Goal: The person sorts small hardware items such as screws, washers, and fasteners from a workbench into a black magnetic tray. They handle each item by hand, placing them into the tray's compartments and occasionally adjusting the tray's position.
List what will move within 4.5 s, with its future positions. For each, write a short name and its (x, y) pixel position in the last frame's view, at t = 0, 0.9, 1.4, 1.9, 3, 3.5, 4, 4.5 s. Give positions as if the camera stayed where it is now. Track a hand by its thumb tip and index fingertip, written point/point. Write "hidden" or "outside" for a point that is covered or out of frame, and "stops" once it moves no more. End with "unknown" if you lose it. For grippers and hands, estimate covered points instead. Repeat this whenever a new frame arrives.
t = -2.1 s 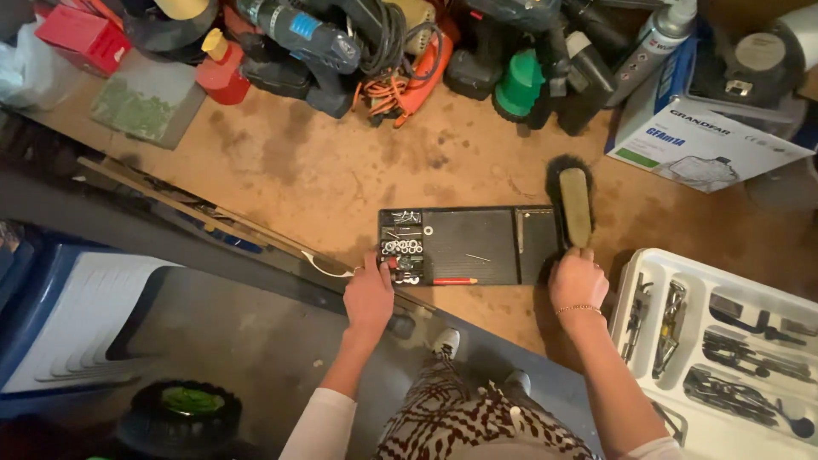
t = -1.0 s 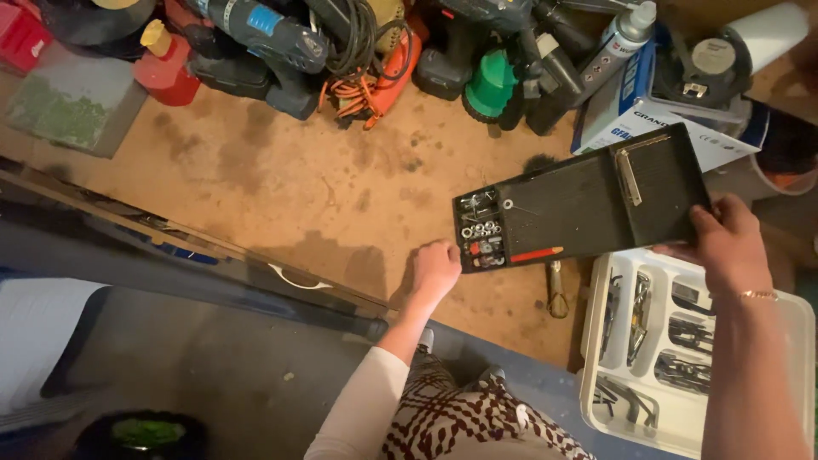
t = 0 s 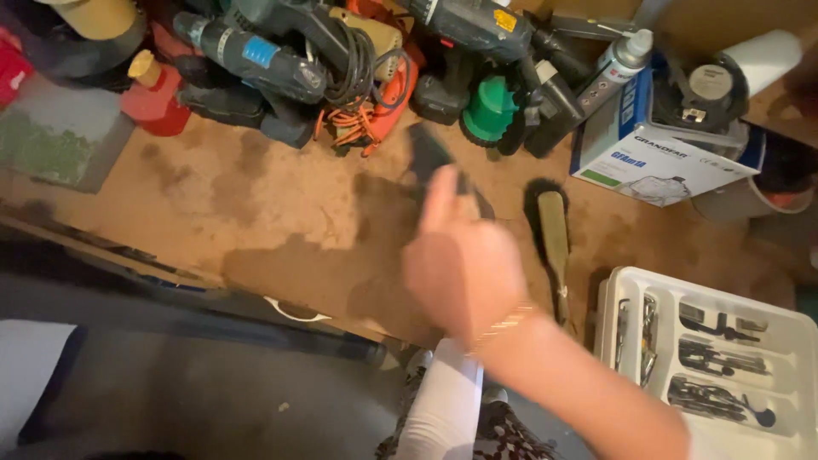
black compartment tray: (437, 160) (467, 140) (533, 177) (656, 204) (480, 296) (480, 294) (484, 305) (207, 368)
short red pencil: (478, 294) (410, 312) stops
flat metal strip: hidden hidden hidden (703, 173) hidden (581, 267) (581, 276) (619, 274)
silver washer: (470, 244) (426, 270) stops
left hand: (502, 205)/(490, 198) (485, 218)/(489, 198) (459, 233)/(463, 211) (515, 241)/(521, 234) (359, 316)/(351, 295) (353, 319)/(355, 295) (377, 340)/(382, 345) outside
right hand: (432, 239)/(452, 179) (477, 185)/(491, 106) (592, 189)/(587, 103) (792, 268)/(777, 297) (562, 296)/(586, 293) (573, 289)/(597, 290) (578, 285)/(598, 296) (620, 290)/(620, 283)

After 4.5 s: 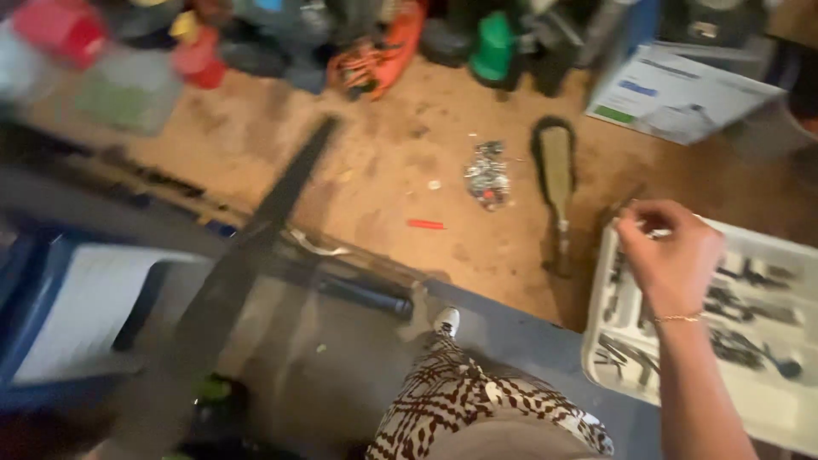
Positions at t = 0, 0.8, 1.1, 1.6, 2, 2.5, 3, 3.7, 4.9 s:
black compartment tray: (240, 268) outside (250, 419) (422, 300) (461, 300) (504, 289) (397, 308) (435, 323) (478, 309)
flat metal strip: (626, 204) (528, 279) (494, 266) (527, 259) (464, 279) (432, 252) (322, 260) (367, 275) (412, 263)
silver washer: (433, 185) (433, 185) (433, 185) (433, 185) (433, 185) (433, 185) (433, 185) (448, 202) (403, 277)
left hand: (211, 414)/(192, 383) outside outside (321, 331)/(334, 327) (370, 292)/(363, 290) (406, 290)/(402, 280) (281, 300)/(285, 297) (331, 304)/(328, 309) (391, 298)/(394, 291)
right hand: (627, 220)/(629, 214) (544, 285)/(539, 278) (500, 258)/(519, 263) (535, 262)/(531, 267) (468, 289)/(465, 286) (425, 259)/(424, 265) (509, 222)/(510, 220) (453, 214)/(462, 212) (435, 272)/(437, 272)

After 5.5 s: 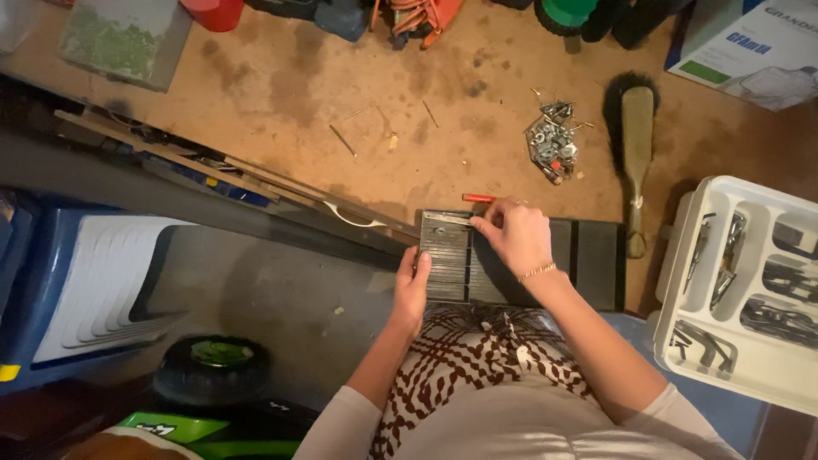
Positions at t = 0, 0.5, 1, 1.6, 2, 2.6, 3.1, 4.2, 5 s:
black compartment tray: (521, 262) (528, 262) (525, 262) (522, 264) (523, 266) (524, 265) (525, 261) (526, 266) (504, 266)
short red pencil: (478, 198) (478, 198) (478, 198) (478, 198) (478, 198) (478, 198) (478, 198) (478, 198) (479, 169)
flat metal strip: (450, 218) hidden hidden hidden (495, 222) (498, 223) (498, 223) hidden (479, 225)
silver washer: (437, 230) (437, 230) (437, 230) (437, 230) (437, 230) (437, 230) (432, 231) (433, 241) (411, 245)
left hand: (426, 257)/(423, 247) (430, 255)/(418, 246) (430, 253)/(420, 245) (429, 251)/(415, 251) (429, 241)/(426, 250) (420, 242)/(422, 246) (420, 241)/(418, 246) (426, 242)/(422, 249) (401, 257)/(416, 263)
right hand: (472, 221)/(489, 225) (469, 227)/(476, 221) (459, 224)/(463, 219) (515, 239)/(522, 244) (502, 238)/(507, 247) (441, 261)/(443, 239) (434, 251)/(436, 240) (469, 225)/(463, 218) (485, 173)/(483, 174)

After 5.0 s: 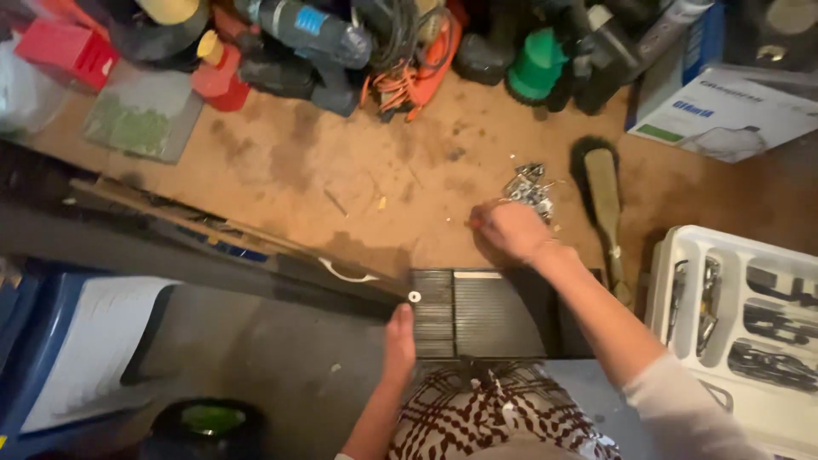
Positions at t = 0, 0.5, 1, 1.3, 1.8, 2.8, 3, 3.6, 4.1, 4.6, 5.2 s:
black compartment tray: (505, 313) (510, 264) (524, 266) stops
short red pencil: (474, 224) (514, 264) (467, 238) (479, 241) stops
flat metal strip: (478, 275) (487, 224) (506, 226) stops
silver washer: (414, 296) (422, 235) (436, 237) stops
small silver screw: hidden hidden hidden hidden (558, 153) (503, 282) (479, 255) (505, 265) (496, 248) (489, 231) (488, 233)
left hand: (405, 308)/(420, 313) (412, 244)/(407, 248) (406, 257)/(406, 250) (404, 261)/(405, 256) (397, 262)/(401, 253) (432, 283)/(448, 280) (419, 286)/(433, 275) (491, 266)/(499, 258) (475, 261)/(467, 250) (423, 265)/(428, 258) (424, 271)/(430, 267)
right hand: (480, 224)/(479, 225) (510, 259)/(520, 251) (470, 250)/(467, 244) (529, 215)/(524, 209) (549, 172)/(547, 170) (484, 291)/(485, 297) (464, 257)/(471, 272) (497, 280)/(497, 280) (489, 258)/(493, 266) (482, 251)/(489, 248) (553, 179)/(555, 168)

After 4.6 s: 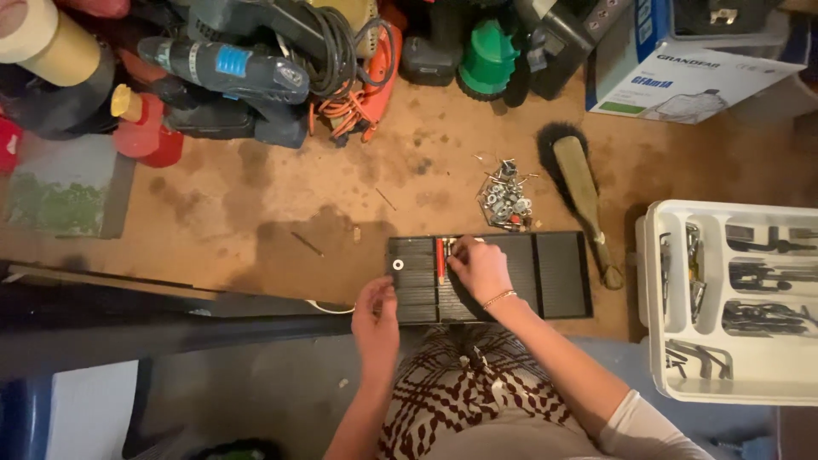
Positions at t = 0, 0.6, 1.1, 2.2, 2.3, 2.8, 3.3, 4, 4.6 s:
left hand: (389, 291)/(393, 282) (390, 298)/(396, 292) (406, 300)/(415, 292) (415, 301)/(424, 298) (416, 297)/(425, 296) (410, 299)/(417, 296) (406, 298)/(415, 294) (460, 250)/(460, 253) (457, 257)/(456, 257)
right hand: (451, 260)/(458, 256) (511, 174)/(512, 163) (524, 172)/(525, 170) (530, 190)/(541, 204) (492, 245)/(494, 246) (471, 260)/(467, 252) (500, 172)/(501, 165) (548, 215)/(544, 220) (505, 260)/(507, 250)

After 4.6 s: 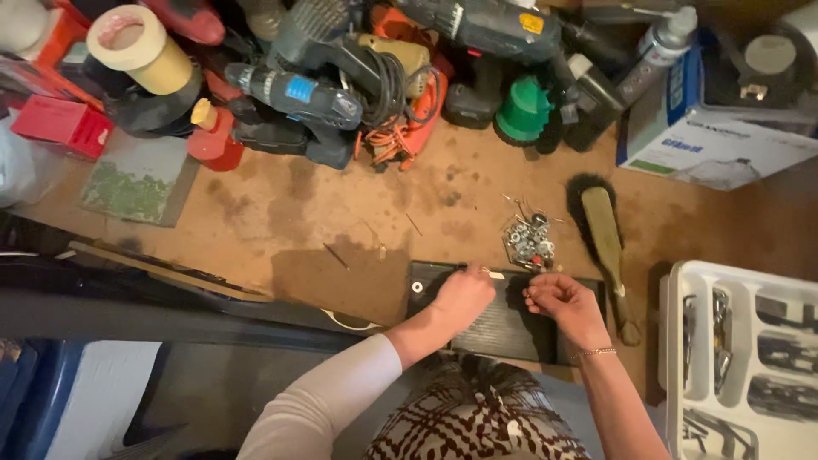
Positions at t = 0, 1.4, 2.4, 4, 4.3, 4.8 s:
silver washer: hidden (540, 233) (428, 294) stops
thin nail: (413, 224) (413, 224) (413, 224) hidden (417, 209) (461, 227)
left hand: (483, 285)/(482, 285) (411, 312)/(412, 298) (396, 314)/(399, 302) (483, 409)/(490, 406) (338, 272)/(344, 278) (352, 220)/(345, 218)
right hand: (531, 292)/(533, 283) (544, 231)/(546, 227) (429, 302)/(430, 296) (417, 250)/(421, 240) (422, 215)/(438, 206) (466, 224)/(472, 234)

